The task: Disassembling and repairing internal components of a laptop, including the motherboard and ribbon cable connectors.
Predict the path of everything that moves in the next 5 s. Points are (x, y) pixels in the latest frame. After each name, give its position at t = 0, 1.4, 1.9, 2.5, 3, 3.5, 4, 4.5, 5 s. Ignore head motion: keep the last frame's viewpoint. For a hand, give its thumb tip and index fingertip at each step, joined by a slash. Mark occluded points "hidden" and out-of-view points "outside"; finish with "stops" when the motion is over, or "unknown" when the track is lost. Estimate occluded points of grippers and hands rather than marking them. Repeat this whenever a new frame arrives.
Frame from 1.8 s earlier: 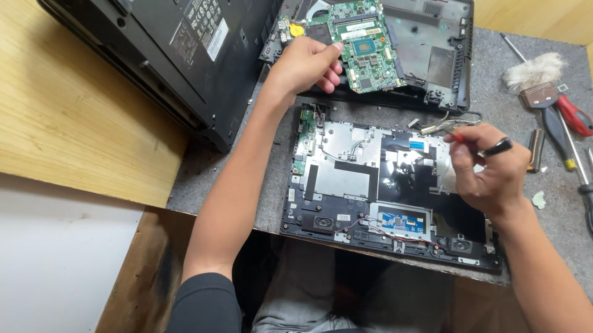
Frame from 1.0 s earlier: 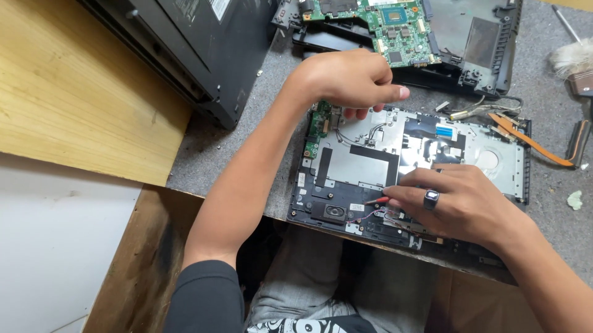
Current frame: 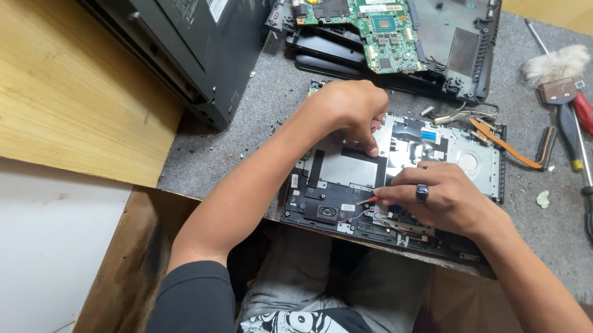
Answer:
small red-handled screwdriver: (372, 199) (371, 205) (372, 204) (372, 202) (370, 203) (370, 207) (369, 208) (371, 209) (371, 212)
left hand: (372, 157)/(366, 132) (378, 152)/(370, 136) (375, 159)/(369, 134) (377, 160)/(370, 132) (377, 160)/(370, 132) (380, 161)/(360, 145) (377, 162)/(368, 130) (374, 163)/(367, 137) (376, 163)/(370, 135)
right hand: (395, 191)/(375, 196) (379, 202)/(375, 203) (383, 203)/(375, 198) (380, 202)/(377, 195) (376, 201)/(376, 194) (375, 206)/(377, 199) (373, 210)/(378, 203) (374, 212)/(378, 205) (376, 214)/(377, 205)

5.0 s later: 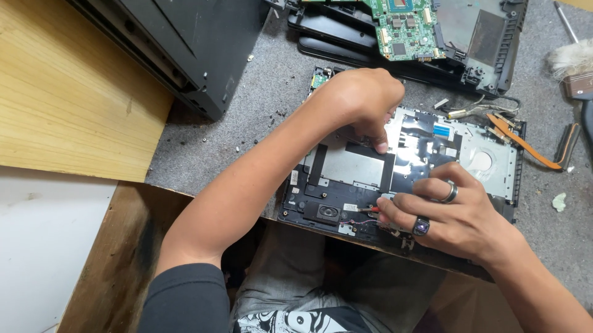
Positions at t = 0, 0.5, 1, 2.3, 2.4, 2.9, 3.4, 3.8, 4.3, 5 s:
small red-handled screwdriver: (373, 209) (372, 209) (369, 206) (367, 203) (366, 203) (363, 204) (367, 202) (365, 201) (365, 199) (358, 202)
right hand: (379, 211)/(380, 201) (376, 211)/(378, 203) (370, 210)/(374, 199) (369, 206)/(374, 196) (369, 208)/(373, 196) (367, 210)/(370, 197) (369, 202)/(377, 199) (366, 203)/(372, 193) (367, 205)/(372, 193) (361, 207)/(364, 195)

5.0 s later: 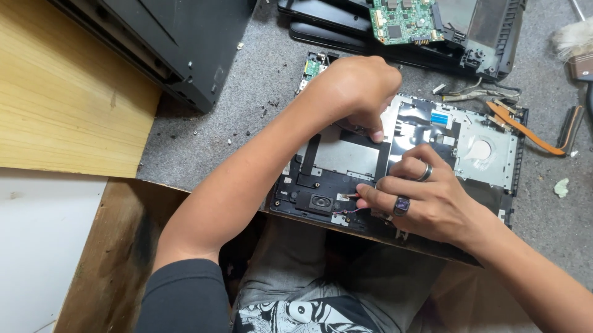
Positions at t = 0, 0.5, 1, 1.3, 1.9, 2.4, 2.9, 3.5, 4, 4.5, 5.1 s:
small red-handled screwdriver: (356, 195) (360, 193) (359, 195) (359, 195) (363, 192) (361, 198) (347, 202) (352, 197) (350, 194) (476, 124) (477, 125)
left hand: (378, 145)/(367, 116) (375, 146)/(372, 112) (377, 146)/(373, 113) (377, 146)/(372, 114) (376, 146)/(375, 114) (377, 145)/(374, 114) (374, 146)/(369, 115) (377, 146)/(365, 116) (378, 145)/(369, 110) (455, 83)/(432, 97) (435, 85)/(419, 99)
right hand: (359, 200)/(362, 188) (365, 198)/(367, 188) (366, 200)/(367, 190) (364, 199)/(367, 189) (367, 196)/(370, 186) (365, 200)/(369, 194) (353, 195)/(359, 198) (356, 196)/(363, 194) (353, 195)/(359, 189) (458, 119)/(470, 116) (459, 117)/(465, 111)

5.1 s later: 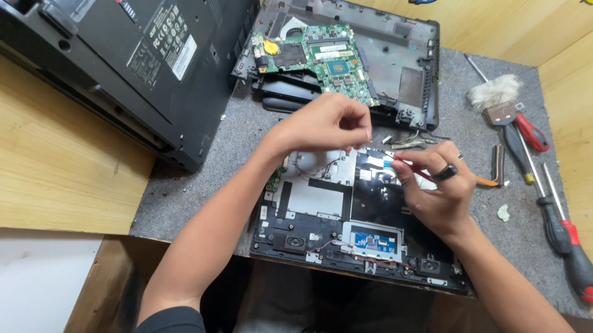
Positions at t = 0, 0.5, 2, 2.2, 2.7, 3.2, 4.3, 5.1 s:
small red-handled screwdriver: (408, 164) (338, 226) (321, 239) (322, 242) (320, 250) (340, 243) (326, 248) (326, 249)
left hand: (371, 137)/(362, 148) (379, 133)/(344, 142) (381, 131)/(370, 135) (380, 134)/(371, 137) stops
right hand: (393, 159)/(398, 154) (340, 231)/(347, 222) (328, 240)/(327, 233) (329, 243)/(323, 235) (324, 252)/(320, 240) (336, 243)/(342, 237) (342, 246)/(327, 241) (348, 250)/(327, 243)

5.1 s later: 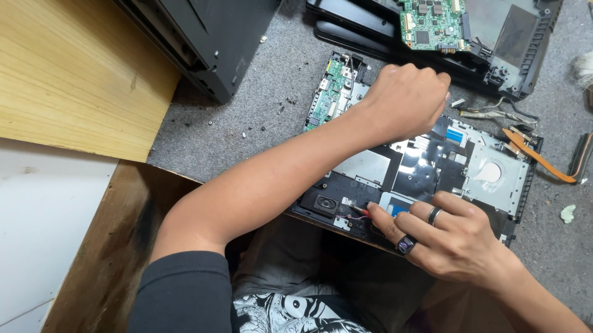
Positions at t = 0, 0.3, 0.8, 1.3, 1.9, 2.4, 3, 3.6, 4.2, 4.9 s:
small red-handled screwdriver: (364, 212) (366, 212) (370, 209) (368, 210) (370, 204) (366, 206) (356, 203) (358, 208) stops
right hand: (391, 218)/(368, 205) (385, 217)/(372, 205) (388, 212)/(377, 202) (393, 215)/(372, 202) (393, 209)/(374, 195) (396, 215)/(372, 201) (376, 208)/(361, 194) (365, 213)/(367, 203) (364, 208)/(364, 204) (363, 214)/(363, 203)

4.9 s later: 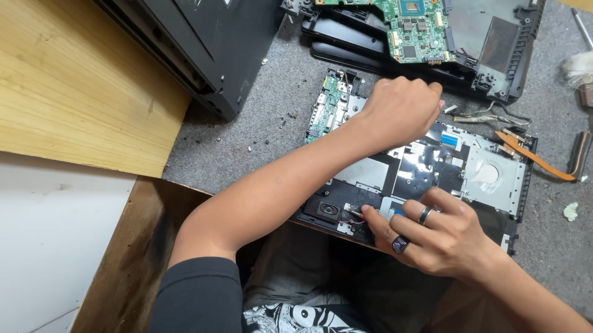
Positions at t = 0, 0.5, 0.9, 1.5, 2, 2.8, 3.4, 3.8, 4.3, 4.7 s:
right hand: (365, 216)/(363, 206) (378, 218)/(360, 206) (380, 214)/(364, 200) (372, 212)/(369, 207) (376, 211)/(357, 202) (364, 210)/(358, 202) (362, 207)/(364, 204) (368, 212)/(363, 203) (363, 211)/(358, 202) (358, 206)/(373, 215)

